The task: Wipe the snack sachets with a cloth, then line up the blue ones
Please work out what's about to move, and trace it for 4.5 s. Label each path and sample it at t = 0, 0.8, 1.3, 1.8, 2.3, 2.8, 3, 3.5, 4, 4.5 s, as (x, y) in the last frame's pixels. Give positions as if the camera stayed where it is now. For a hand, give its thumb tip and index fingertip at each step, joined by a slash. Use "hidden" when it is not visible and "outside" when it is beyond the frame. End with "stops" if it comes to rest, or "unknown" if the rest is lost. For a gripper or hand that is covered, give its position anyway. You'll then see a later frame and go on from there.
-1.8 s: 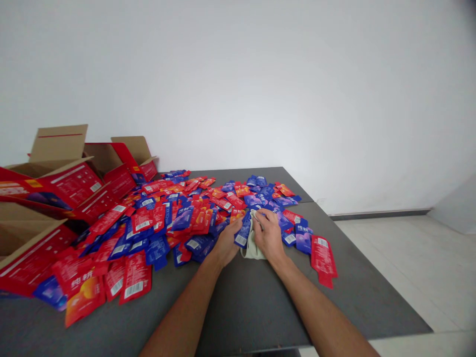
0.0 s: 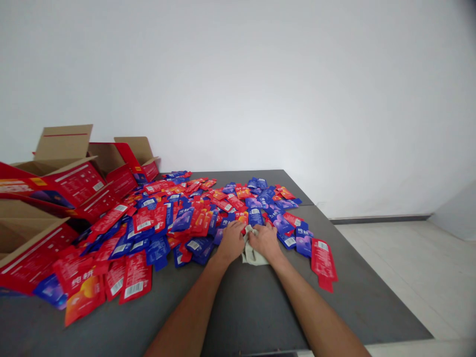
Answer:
pale green cloth: (252, 253) (244, 256) (241, 255) (245, 247) (243, 251) (242, 248) (242, 247) (245, 245) (246, 261) (256, 246)
blue snack sachet: (256, 218) (246, 216) (238, 214) (244, 216) (244, 218) (234, 223) (237, 224) (241, 227) (244, 217) (228, 218)
right hand: (251, 232)/(252, 232) (242, 236)/(236, 230) (242, 233)/(236, 224) (250, 224)/(244, 221) (246, 230)/(236, 227) (248, 227)/(245, 222) (246, 228)/(243, 223) (251, 225)/(246, 221) (240, 238)/(232, 237) (259, 225)/(259, 226)

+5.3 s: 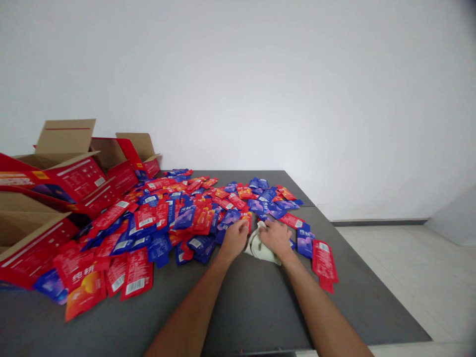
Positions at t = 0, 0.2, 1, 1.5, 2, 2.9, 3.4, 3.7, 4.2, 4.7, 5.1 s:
pale green cloth: (260, 247) (256, 247) (253, 248) (245, 254) (251, 247) (246, 257) (249, 248) (246, 249) (253, 247) (244, 257) (253, 250)
red snack sachet: (247, 221) (248, 223) (245, 220) (244, 218) (246, 225) (247, 218) (242, 222) (244, 219) (246, 229) (243, 215) (226, 216)
right hand: (263, 229)/(264, 228) (260, 227)/(259, 224) (256, 223)/(254, 221) (245, 231)/(240, 224) (257, 223)/(250, 218) (246, 231)/(238, 230) (256, 224)/(253, 221) (251, 226)/(248, 221) (259, 220)/(255, 218) (244, 234)/(239, 233) (258, 228)/(258, 227)

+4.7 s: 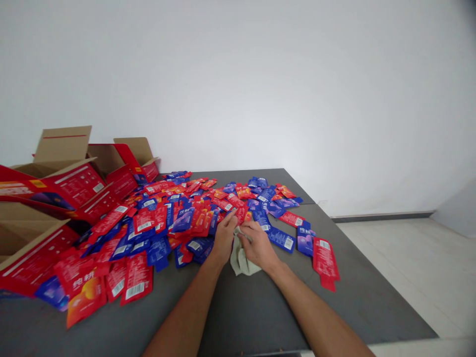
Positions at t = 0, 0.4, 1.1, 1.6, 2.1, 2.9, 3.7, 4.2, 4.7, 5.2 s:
pale green cloth: (242, 258) (252, 250) (254, 249) (247, 251) (241, 257) (244, 254) (242, 252) (246, 248) (244, 256) (264, 257)
red snack sachet: (239, 216) (223, 217) (217, 226) (217, 226) (217, 226) (217, 226) (217, 226) (217, 226) hidden hidden
blue snack sachet: (261, 219) (258, 215) (251, 212) (237, 214) (246, 213) (243, 216) (242, 212) (246, 219) (232, 213) (218, 220)
blue snack sachet: (281, 239) (281, 239) (281, 239) (281, 239) (281, 239) (281, 239) (281, 239) (281, 239) (281, 239) (265, 231)
left hand: (239, 218)/(239, 209) (231, 222)/(232, 213) (237, 221)/(239, 214) (240, 220)/(239, 210) (241, 222)/(244, 213) (240, 225)/(239, 211) (237, 217)/(240, 214) (247, 224)/(249, 218) (235, 220)/(235, 206) (239, 226)/(243, 218)
right hand: (242, 235)/(237, 234) (256, 228)/(257, 227) (261, 222)/(261, 221) (253, 222)/(250, 219) (241, 231)/(237, 233) (243, 231)/(238, 231) (243, 231)/(239, 226) (253, 223)/(250, 220) (248, 233)/(244, 228) (266, 237)/(264, 233)

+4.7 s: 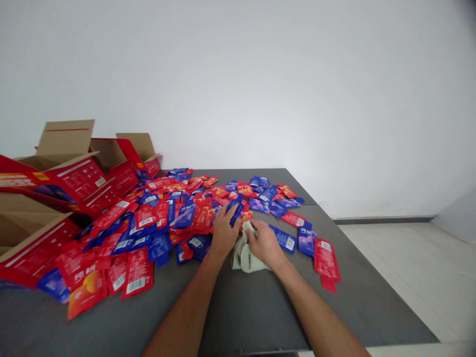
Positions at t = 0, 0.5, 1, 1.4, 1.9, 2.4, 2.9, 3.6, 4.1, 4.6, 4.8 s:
pale green cloth: (245, 254) (265, 256) (262, 245) (257, 242) (248, 255) (247, 254) (249, 249) (248, 252) (257, 251) (243, 258) (246, 257)
blue snack sachet: (234, 211) (220, 218) (220, 218) (220, 218) (220, 218) (220, 218) (220, 218) (220, 218) (220, 218) hidden hidden
blue snack sachet: (283, 239) (268, 230) (255, 216) (237, 213) (250, 213) (248, 216) (242, 215) (250, 212) (252, 224) (224, 207) (228, 211)
left hand: (237, 218)/(238, 205) (241, 224)/(245, 216) (249, 227)/(249, 218) (242, 217)/(243, 213) (244, 236)/(246, 210) (244, 235)/(246, 210) (238, 226)/(234, 205) (244, 216)/(250, 216) (252, 221)/(254, 210) (231, 213)/(226, 201) (235, 218)/(234, 207)
right hand: (250, 231)/(246, 226) (268, 236)/(266, 232) (265, 218)/(263, 216) (263, 215)/(261, 210) (247, 227)/(243, 225) (249, 228)/(242, 226) (256, 223)/(253, 221) (250, 226)/(245, 225) (260, 220)/(257, 217) (243, 233)/(238, 231) (249, 230)/(246, 231)

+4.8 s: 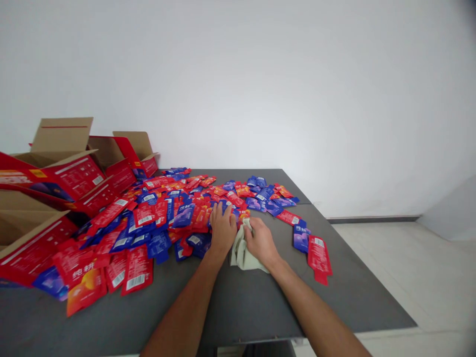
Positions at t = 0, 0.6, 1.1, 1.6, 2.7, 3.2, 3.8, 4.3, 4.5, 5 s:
pale green cloth: (244, 253) (298, 280) (299, 279) (252, 258) (255, 241) (248, 245) (247, 246) (253, 247) (253, 249) (257, 252)
blue snack sachet: (227, 209) (218, 215) (218, 215) (218, 215) (218, 215) (218, 215) (218, 215) (218, 215) hidden hidden
blue snack sachet: (301, 239) (303, 233) (301, 237) (244, 217) (246, 220) (237, 212) (238, 221) (235, 211) (219, 208) (215, 211)
red snack sachet: (318, 256) (314, 246) (311, 240) (250, 214) (256, 208) (252, 209) (250, 212) (248, 214) (249, 217) (245, 216)
left hand: (233, 216)/(233, 206) (288, 243)/(292, 233) (301, 240)/(301, 233) (252, 221)/(251, 214) (243, 236)/(249, 214) (235, 215)/(232, 205) (239, 215)/(244, 217) (238, 216)/(236, 204) (226, 214)/(225, 204) (248, 229)/(248, 216)
right hand: (247, 228)/(244, 228) (307, 248)/(301, 244) (305, 246)/(300, 244) (254, 222)/(248, 220) (259, 212)/(255, 209) (251, 218)/(247, 215) (247, 218)/(245, 215) (256, 216)/(256, 214) (256, 222)/(256, 218) (254, 226)/(253, 221)

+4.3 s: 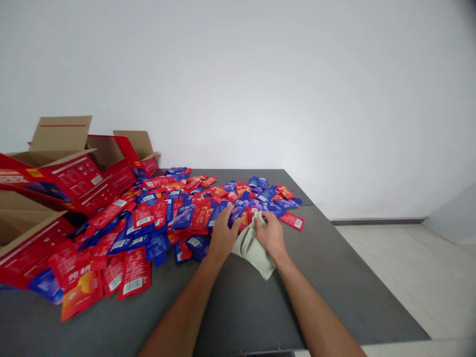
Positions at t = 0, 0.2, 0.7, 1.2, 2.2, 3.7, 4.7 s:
pale green cloth: (254, 250) (254, 252) (258, 255) (253, 252) (247, 258) (247, 258) (249, 271)
blue snack sachet: (236, 213) (219, 209) (215, 213) (215, 213) (215, 213) (215, 213) hidden
red snack sachet: (249, 216) (251, 219) (247, 218) (238, 215) (244, 216) (237, 232) (214, 205)
left hand: (239, 218)/(237, 206) (227, 215)/(226, 205) (249, 232)/(249, 218) (243, 219)/(243, 214) (245, 236)/(251, 218) (243, 220)/(249, 216) (223, 214)/(224, 205)
right hand: (257, 218)/(257, 216) (257, 224)/(258, 220) (256, 228)/(255, 223) (252, 218)/(253, 216) (246, 225)/(239, 223) (247, 225)/(238, 222) (249, 231)/(245, 238)

